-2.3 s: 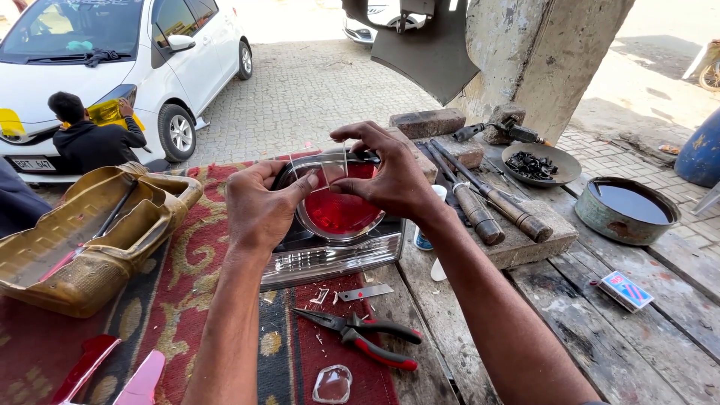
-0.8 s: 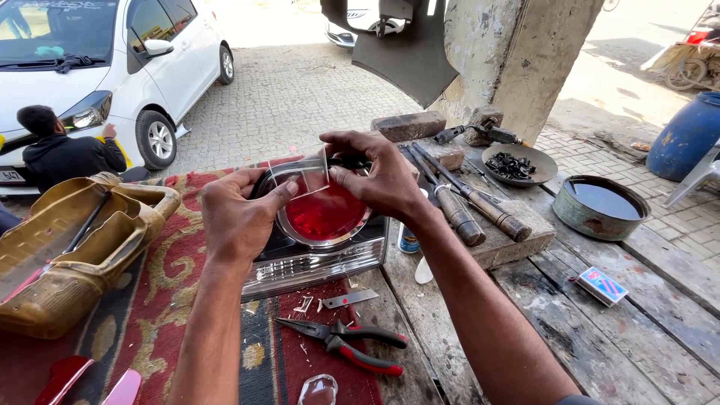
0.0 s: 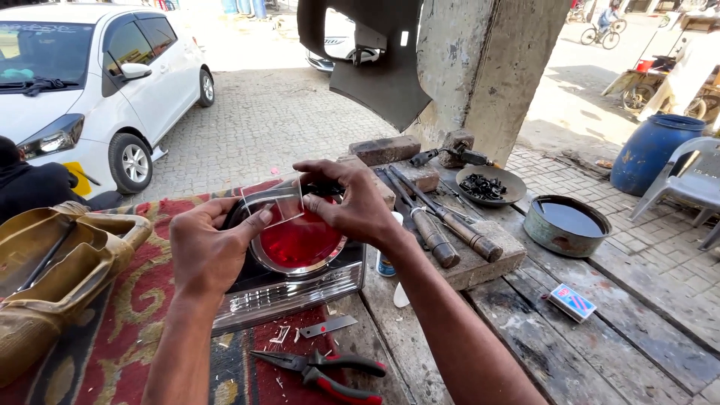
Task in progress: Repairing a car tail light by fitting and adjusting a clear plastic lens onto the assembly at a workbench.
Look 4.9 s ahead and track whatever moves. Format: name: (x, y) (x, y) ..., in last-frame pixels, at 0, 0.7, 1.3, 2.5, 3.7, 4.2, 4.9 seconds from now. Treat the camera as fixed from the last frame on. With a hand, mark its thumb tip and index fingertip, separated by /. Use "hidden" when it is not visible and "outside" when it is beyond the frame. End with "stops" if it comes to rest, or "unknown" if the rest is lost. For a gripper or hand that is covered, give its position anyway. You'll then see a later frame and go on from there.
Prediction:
left hand: (271, 205)/(243, 196) (270, 208)/(242, 197) (272, 209)/(244, 198) (273, 208)/(249, 197) (276, 209)/(254, 196) stops
right hand: (305, 202)/(294, 165) (302, 202)/(291, 164) (301, 201)/(290, 165) (300, 204)/(292, 166) (348, 155)/(339, 144) (342, 157)/(333, 148) (338, 159)/(330, 151)

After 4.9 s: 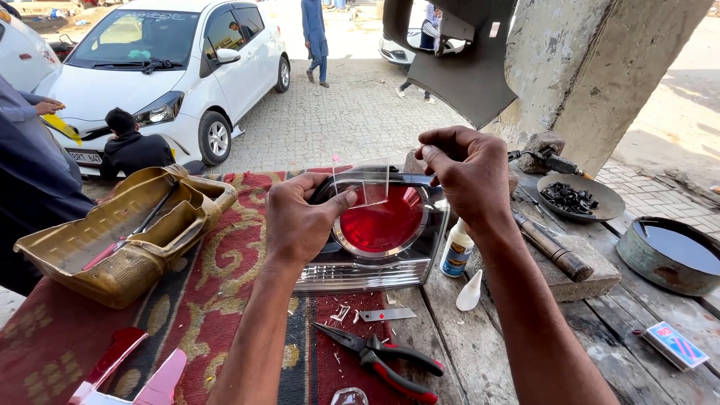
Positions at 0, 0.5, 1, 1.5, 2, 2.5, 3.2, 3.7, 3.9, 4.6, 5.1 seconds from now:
flat metal cutter blade: (386, 314) (386, 314) (394, 315) (402, 316) (378, 164) (344, 165) (338, 175) (336, 181) stops
right hand: (424, 148)/(417, 138) (381, 279)/(373, 279) (377, 315)/(371, 303) (375, 312)/(371, 303) (387, 172)/(378, 157) (357, 160)/(344, 160) (350, 167)/(344, 176) (346, 170)/(340, 179) (346, 171)/(340, 180) (349, 173)/(340, 181) (352, 174)/(340, 183)

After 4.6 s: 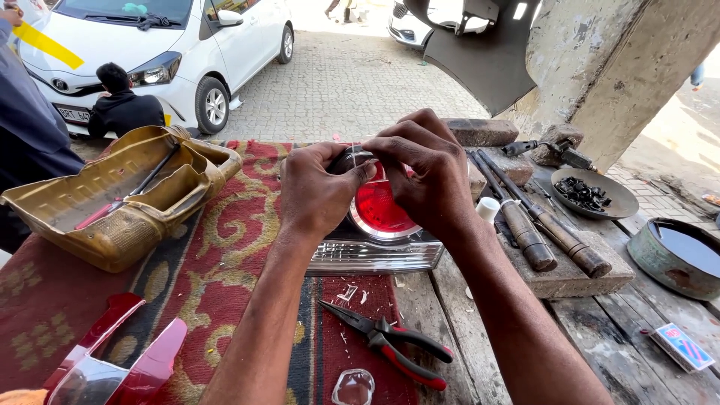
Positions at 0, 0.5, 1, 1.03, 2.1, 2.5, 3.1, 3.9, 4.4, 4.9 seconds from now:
flat metal cutter blade: (362, 154) (362, 155) (363, 155) (363, 155) (370, 153) (365, 155) (364, 156) (370, 155) (374, 155) (382, 152)
right hand: (375, 145)/(365, 154) (377, 147)/(365, 155) (382, 146)/(364, 159) (382, 146)/(364, 159) (383, 143)/(375, 158) (379, 147)/(368, 161) (382, 146)/(366, 162) (384, 145)/(374, 159) (389, 144)/(380, 158) (396, 141)/(385, 159)

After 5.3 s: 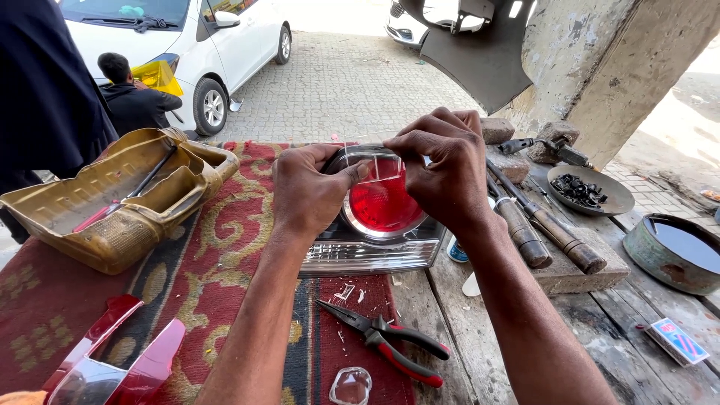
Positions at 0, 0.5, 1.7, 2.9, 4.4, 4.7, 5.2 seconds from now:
flat metal cutter blade: (384, 151) (385, 149) (385, 158) (381, 150) (386, 147) (386, 139) (358, 153)
right hand: (397, 142)/(387, 155) (398, 147)/(391, 155) (389, 166)/(384, 171) (388, 162)/(383, 160) (393, 161)/(386, 157) (393, 151)/(386, 145) (372, 149)/(355, 152)

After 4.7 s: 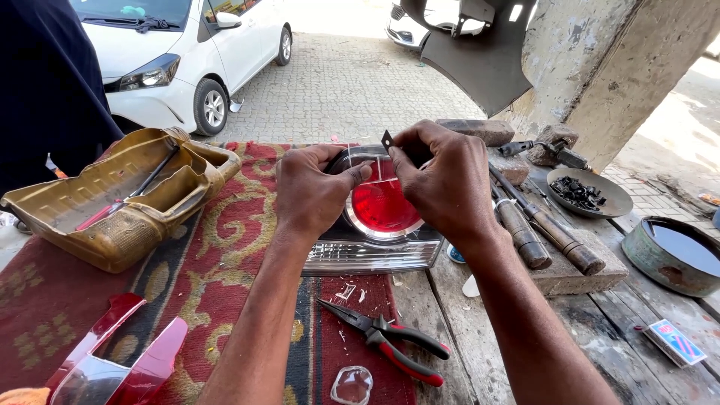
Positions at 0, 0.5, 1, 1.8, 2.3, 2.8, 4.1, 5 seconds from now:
flat metal cutter blade: (388, 141) (361, 154) (360, 156) (360, 157) (361, 156) (365, 156) (365, 157) (378, 155)
right hand: (395, 152)/(388, 146) (374, 150)/(358, 153) (374, 152)/(359, 158) (383, 147)/(361, 158) (383, 147)/(362, 158) (385, 146)/(366, 155) (384, 146)/(365, 157) (394, 143)/(378, 154)

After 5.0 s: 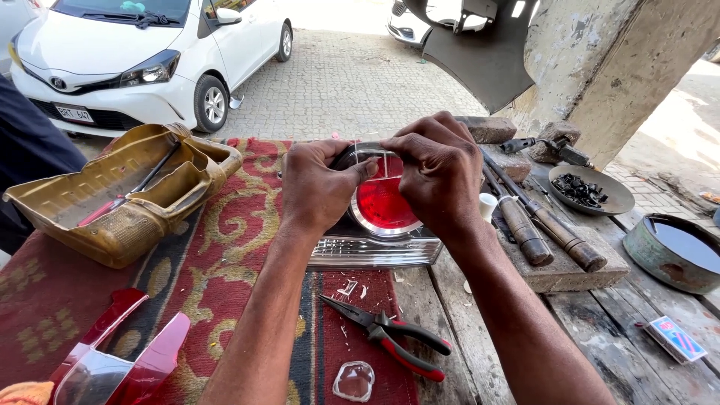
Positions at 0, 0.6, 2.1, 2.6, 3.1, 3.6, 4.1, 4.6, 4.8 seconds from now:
flat metal cutter blade: (380, 151) (403, 139) (369, 152) (369, 152) (382, 148) (421, 109) (457, 107) (416, 235) (404, 272)
right hand: (396, 139)/(380, 149) (413, 132)/(399, 139) (389, 143)/(371, 154) (390, 142)/(372, 153) (399, 139)/(382, 149) (432, 115)/(422, 113) (448, 102)/(445, 95) (429, 223)/(403, 235) (413, 264)/(396, 271)

